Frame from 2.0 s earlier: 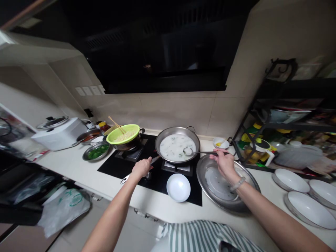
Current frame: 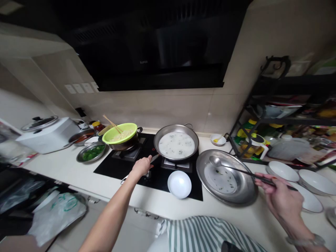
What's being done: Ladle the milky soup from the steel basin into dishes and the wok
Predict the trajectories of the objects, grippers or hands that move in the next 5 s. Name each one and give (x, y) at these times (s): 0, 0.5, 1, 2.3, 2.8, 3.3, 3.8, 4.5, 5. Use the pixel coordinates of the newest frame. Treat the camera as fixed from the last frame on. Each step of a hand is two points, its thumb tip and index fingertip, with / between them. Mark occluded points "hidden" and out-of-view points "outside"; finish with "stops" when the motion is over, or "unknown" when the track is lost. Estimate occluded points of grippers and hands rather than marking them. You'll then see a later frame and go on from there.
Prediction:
metal ladle with dark handle: hidden (192, 149) (192, 150) (239, 168) (232, 178) (201, 150) (196, 152) (201, 150) (208, 150)

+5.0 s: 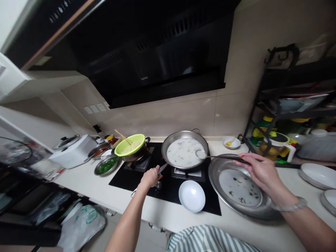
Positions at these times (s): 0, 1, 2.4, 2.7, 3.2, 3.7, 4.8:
metal ladle with dark handle: (218, 157) (267, 186) (206, 155) (207, 156) (210, 156) (217, 156) (257, 178)
right hand: (241, 155)/(244, 156) (294, 198)/(293, 196) (218, 152)/(219, 153) (220, 151)/(223, 154) (224, 152)/(227, 154) (237, 154)/(240, 155) (287, 186)/(291, 187)

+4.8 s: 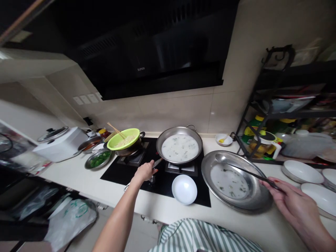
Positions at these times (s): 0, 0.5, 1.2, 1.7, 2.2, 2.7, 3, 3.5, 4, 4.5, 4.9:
metal ladle with dark handle: (246, 172) (203, 150) (199, 152) (208, 152) (244, 173) (236, 162) (205, 152) (199, 153) (201, 152) (211, 153) (240, 169)
right hand: (271, 179)/(274, 180) (215, 153)/(212, 152) (212, 148)/(213, 151) (226, 149)/(228, 151) (261, 176)/(259, 175) (256, 173)/(252, 169) (219, 157)/(216, 156) (212, 150)/(210, 151) (216, 148)/(218, 151) (231, 151)/(234, 154) (262, 169)/(261, 171)

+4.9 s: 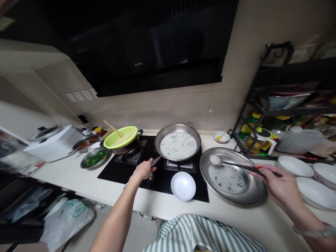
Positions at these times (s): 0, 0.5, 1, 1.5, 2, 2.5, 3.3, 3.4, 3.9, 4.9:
metal ladle with dark handle: (238, 166) (239, 170) (209, 149) (198, 149) (200, 150) (203, 149) (239, 175) (237, 177) (242, 163) (200, 147)
right hand: (259, 165)/(258, 167) (254, 180)/(250, 176) (225, 151)/(223, 150) (210, 148)/(209, 148) (214, 146)/(216, 149) (218, 147)/(220, 149) (255, 183)/(250, 180) (252, 191)/(246, 185) (263, 167)/(266, 167) (211, 146)/(209, 147)

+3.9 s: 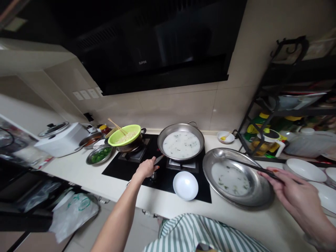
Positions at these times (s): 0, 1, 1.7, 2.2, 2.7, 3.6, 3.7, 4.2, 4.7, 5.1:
metal ladle with dark handle: (247, 165) (203, 147) (204, 149) (210, 149) (244, 170) (210, 149) (205, 145) (199, 146) (203, 149) (204, 149)
right hand: (270, 169)/(273, 170) (215, 146)/(213, 147) (217, 146)/(219, 148) (229, 147)/(231, 150) (265, 173)/(264, 173) unknown

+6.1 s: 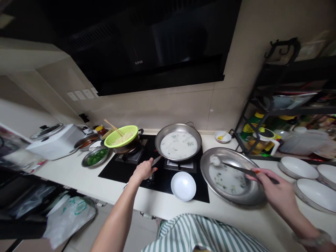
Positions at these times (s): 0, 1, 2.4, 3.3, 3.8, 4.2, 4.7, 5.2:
metal ladle with dark handle: (238, 168) hidden (200, 149) (209, 151) (243, 172) (244, 174) (211, 153) (189, 151)

